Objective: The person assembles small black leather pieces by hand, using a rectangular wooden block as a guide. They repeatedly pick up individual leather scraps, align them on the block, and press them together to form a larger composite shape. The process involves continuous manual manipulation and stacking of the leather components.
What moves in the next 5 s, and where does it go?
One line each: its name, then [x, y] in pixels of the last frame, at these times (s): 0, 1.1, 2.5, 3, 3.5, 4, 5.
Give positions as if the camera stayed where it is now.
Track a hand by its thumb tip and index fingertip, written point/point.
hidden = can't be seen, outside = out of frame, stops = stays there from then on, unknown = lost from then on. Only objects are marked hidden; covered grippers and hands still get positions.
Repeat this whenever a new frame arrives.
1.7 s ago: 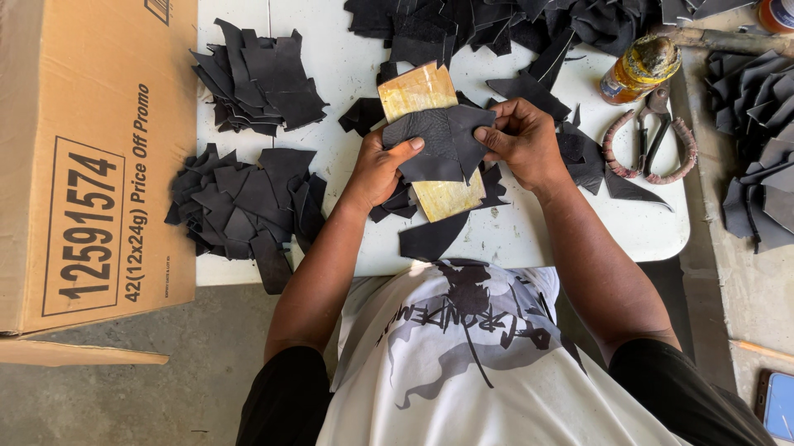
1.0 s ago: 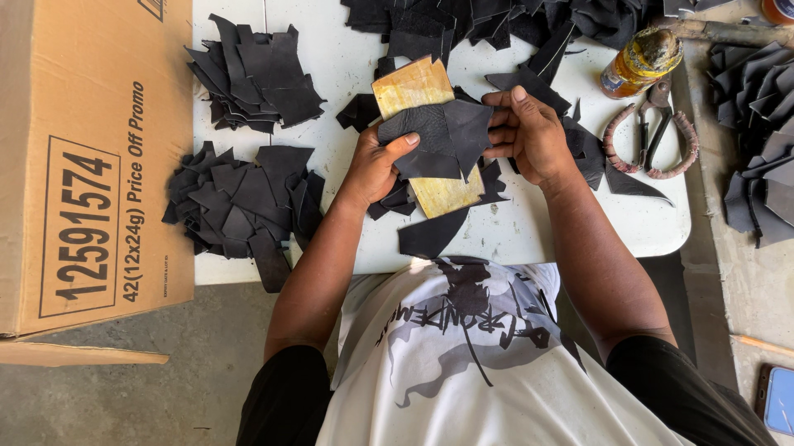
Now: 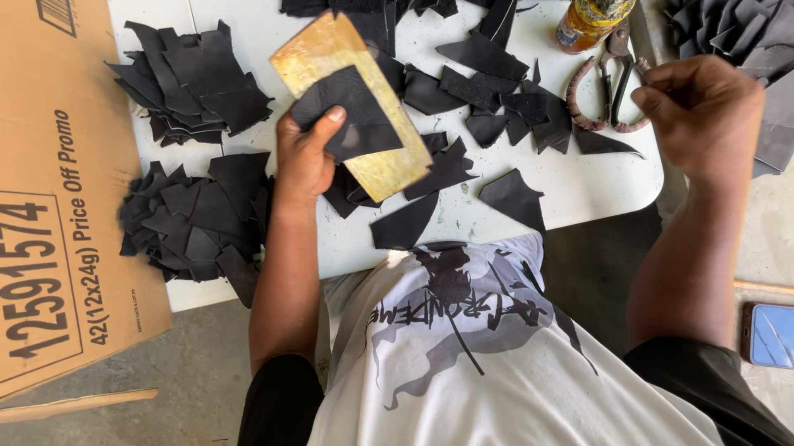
rectangular wooden block: [352, 108] [248, 98] [249, 103] [252, 119] [309, 113] [308, 110] [317, 113]
textured black leather piece: [345, 115] [248, 105] [248, 111] [249, 126] [302, 118] [302, 115] [309, 115]
smooth four-sided leather scrap: [429, 92] [429, 92] [423, 93] [368, 81] [354, 89] [358, 90] [362, 100]
left hand: [340, 113]/[340, 96] [241, 102]/[233, 82] [239, 108]/[229, 85] [243, 123]/[234, 101] [296, 114]/[292, 93] [298, 113]/[294, 91] [304, 113]/[305, 96]
right hand: [640, 91]/[653, 87] [467, 133]/[463, 116] [362, 151]/[382, 113] [397, 113]/[394, 100] [382, 123]/[382, 109] [387, 124]/[387, 112] [390, 139]/[378, 103]

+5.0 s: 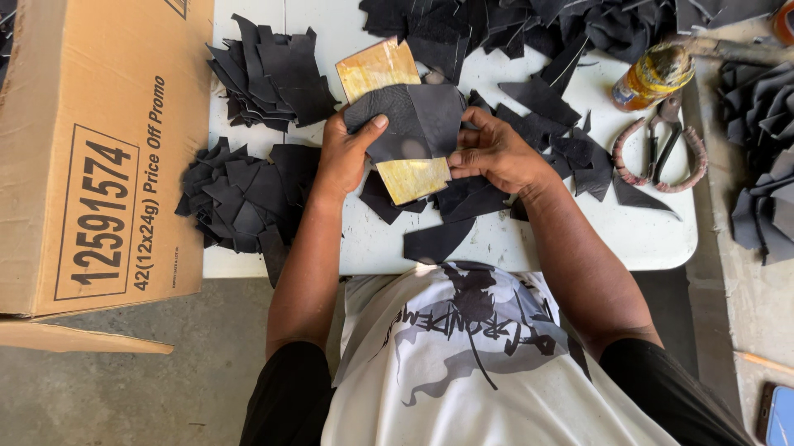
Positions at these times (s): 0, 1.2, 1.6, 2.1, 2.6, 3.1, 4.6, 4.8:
rectangular wooden block: [393, 121] [411, 129] [411, 129] [413, 129] [410, 130] [410, 130] [395, 124] [395, 127]
textured black leather piece: [386, 121] [401, 132] [401, 135] [404, 126] [399, 131] [400, 134] [384, 127] [385, 128]
smooth four-sided leather scrap: [437, 118] [450, 130] [449, 134] [455, 127] [450, 133] [454, 135] outside outside
triangular black leather scrap: [540, 99] [540, 99] [540, 99] [540, 99] [540, 99] [540, 99] [551, 69] [561, 80]
left hand: [383, 118]/[386, 104] [375, 126]/[387, 115] [373, 136]/[390, 114] [388, 138]/[396, 119] [394, 144]/[398, 125] [400, 140]/[401, 123] [386, 132]/[386, 116] [388, 131]/[386, 115]
right hand: [456, 157]/[451, 123] [468, 119]/[456, 118] [474, 131]/[457, 123] [474, 128]/[458, 119] [477, 125]/[464, 115] [460, 132]/[461, 130] [559, 84]/[560, 60] [574, 76]/[571, 52]

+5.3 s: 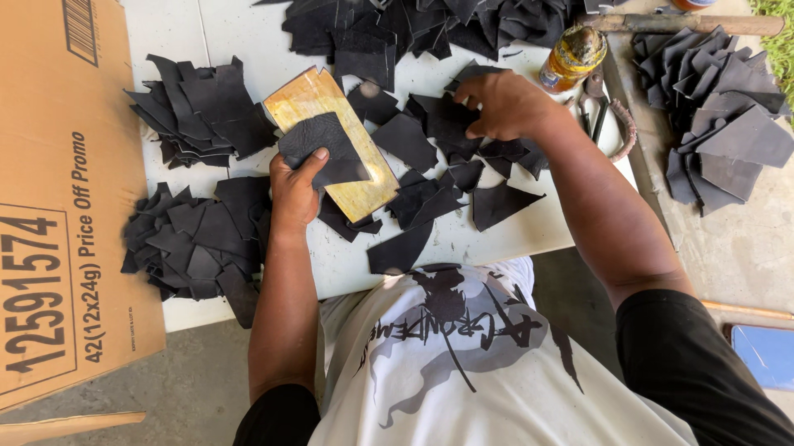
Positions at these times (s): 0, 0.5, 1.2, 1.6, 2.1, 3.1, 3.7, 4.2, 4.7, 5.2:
rectangular wooden block: [330, 144] [333, 144] [333, 144] [335, 143] [336, 147] [333, 144] [330, 146] [337, 147] [342, 151] [344, 152]
narrow angular leather scrap: [443, 118] [443, 118] [443, 118] [439, 104] [393, 131] [491, 82] [388, 88] [359, 132] [338, 152] [346, 152]
left hand: [326, 151]/[322, 135] [328, 151]/[324, 136] [328, 152]/[324, 136] [329, 151]/[326, 136] [329, 153]/[327, 137] [327, 151]/[326, 135] [323, 154]/[321, 138] [330, 153]/[326, 136] [335, 155]/[333, 142] [339, 156]/[338, 144]
right hand: [469, 139]/[459, 100] [488, 105]/[491, 90] [480, 130]/[482, 86] [465, 112]/[471, 91] [432, 117]/[431, 117] [504, 58]/[501, 52] [445, 74]/[456, 48] [402, 128]/[402, 102] [392, 143]/[393, 109] [390, 144]/[390, 107]

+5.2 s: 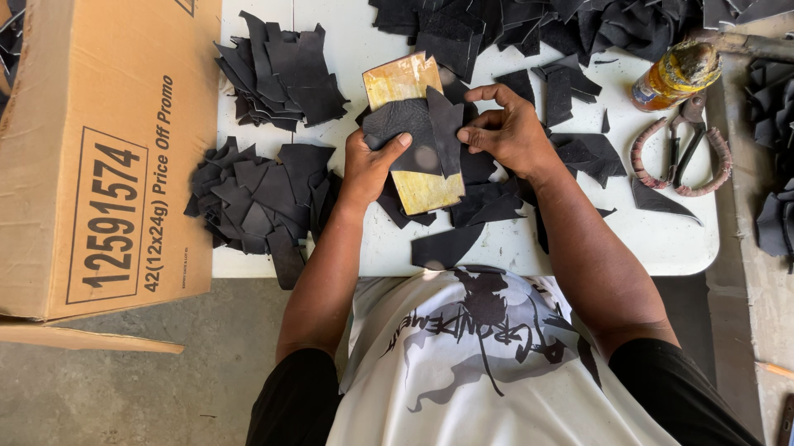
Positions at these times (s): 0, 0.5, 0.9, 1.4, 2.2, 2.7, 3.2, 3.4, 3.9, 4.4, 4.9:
rectangular wooden block: [413, 134] [431, 120] [426, 121] [432, 124] [474, 123] [524, 109] stops
textured black leather piece: [402, 134] [411, 118] [408, 118] [419, 123] [434, 116] [438, 78] [444, 79] [441, 77] [438, 78] [451, 80] [440, 88]
narrow angular leather scrap: [445, 128] [455, 113] [453, 113] [462, 117] [471, 112] [489, 77] [500, 84] [498, 78] [499, 80] [503, 81] [494, 90]
left hand: [408, 137]/[408, 125] [343, 107]/[408, 110] [334, 110]/[409, 108] [339, 111]/[416, 112] [428, 145]/[410, 150] [461, 125]/[460, 113] [468, 111]/[465, 92] [465, 109]/[466, 89] [466, 114]/[461, 98] [473, 111]/[462, 98] [462, 138]/[457, 116]
right hand: [460, 133]/[467, 97] [469, 116]/[459, 105] [496, 91]/[462, 99] [447, 147]/[460, 112] [461, 142]/[481, 106] [487, 107]/[485, 108] [493, 109]/[495, 112] [502, 105]/[492, 103] [493, 108]/[491, 103] [488, 108]/[489, 98] [485, 139]/[478, 116]

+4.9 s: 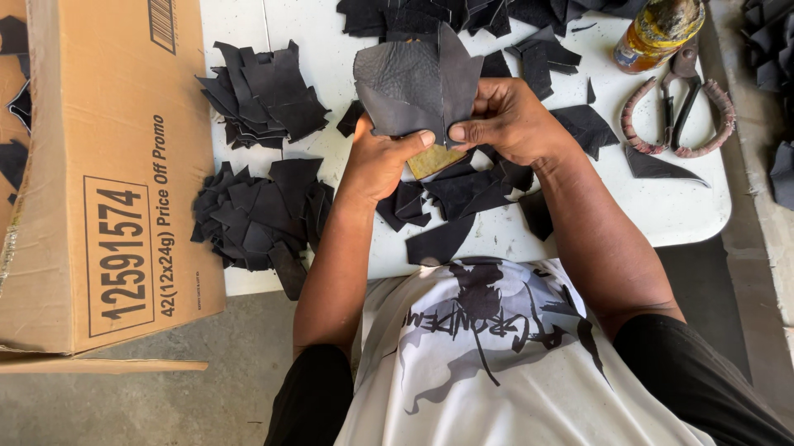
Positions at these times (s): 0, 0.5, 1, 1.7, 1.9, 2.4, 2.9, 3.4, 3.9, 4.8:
textured black leather piece: [399, 87] [418, 81] [417, 100] [415, 102] [416, 104] [414, 105] [414, 133] [420, 125] [420, 120] [429, 110]
narrow angular leather scrap: [458, 78] [471, 70] [455, 111] [457, 114] [457, 115] [456, 116] [461, 126] [460, 126] [458, 123] [463, 110]
left hand: [430, 134]/[424, 111] [436, 137]/[435, 112] [432, 121]/[432, 105] [433, 118]/[434, 112] [436, 118]/[436, 110] [434, 119]/[435, 108] [423, 122]/[422, 87] [433, 111]/[428, 98] [433, 104]/[430, 89] [446, 96]/[443, 90]
right hand: [453, 131]/[444, 109] [456, 123]/[448, 93] [446, 120]/[452, 104] [451, 116]/[457, 99] [452, 115]/[457, 98] [450, 118]/[456, 99] [452, 130]/[452, 88] [455, 109]/[455, 98] [451, 111]/[453, 96] [457, 89]/[465, 93]

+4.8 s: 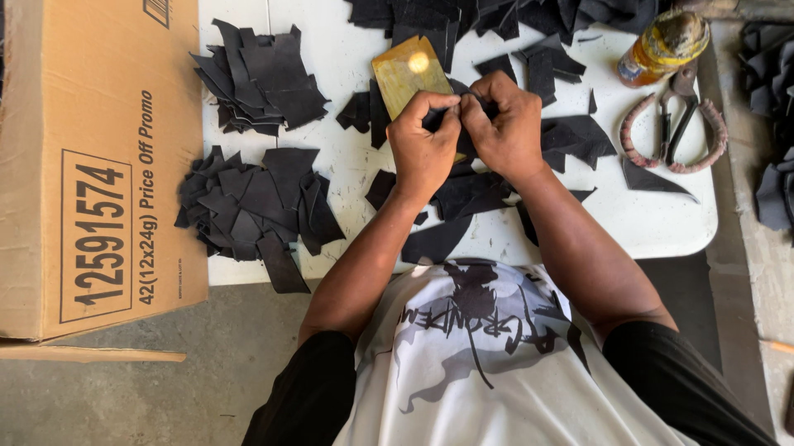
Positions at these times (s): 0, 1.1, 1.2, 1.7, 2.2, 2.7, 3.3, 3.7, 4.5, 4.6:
textured black leather piece: [437, 119] [427, 121] [425, 112] [419, 96] [419, 84] [418, 98] [335, 95] [274, 75] [282, 59] [286, 61]
narrow angular leather scrap: [469, 121] [460, 131] [460, 124] [465, 91] [465, 83] [465, 93] [370, 102] [304, 91] hidden hidden
stack of joined leather pieces: [259, 77] [259, 77] [259, 77] [259, 77] [259, 77] [259, 77] [259, 77] [267, 80] [272, 59] [276, 61]
left hand: [456, 107]/[454, 100] [441, 123]/[430, 102] [443, 120]/[432, 104] [441, 121]/[440, 107] [444, 130]/[439, 113] [400, 101]/[400, 94] [328, 90]/[320, 75] [262, 90]/[186, 56] [279, 69]/[224, 54] [281, 78]/[229, 46]
right hand: [467, 101]/[475, 105] [456, 124]/[461, 115] [455, 123]/[464, 117] [460, 109]/[465, 102] [462, 129]/[461, 110] [465, 135]/[462, 103] [446, 115]/[449, 97] [462, 104]/[464, 88] [305, 117]/[299, 77] [305, 114]/[303, 65]

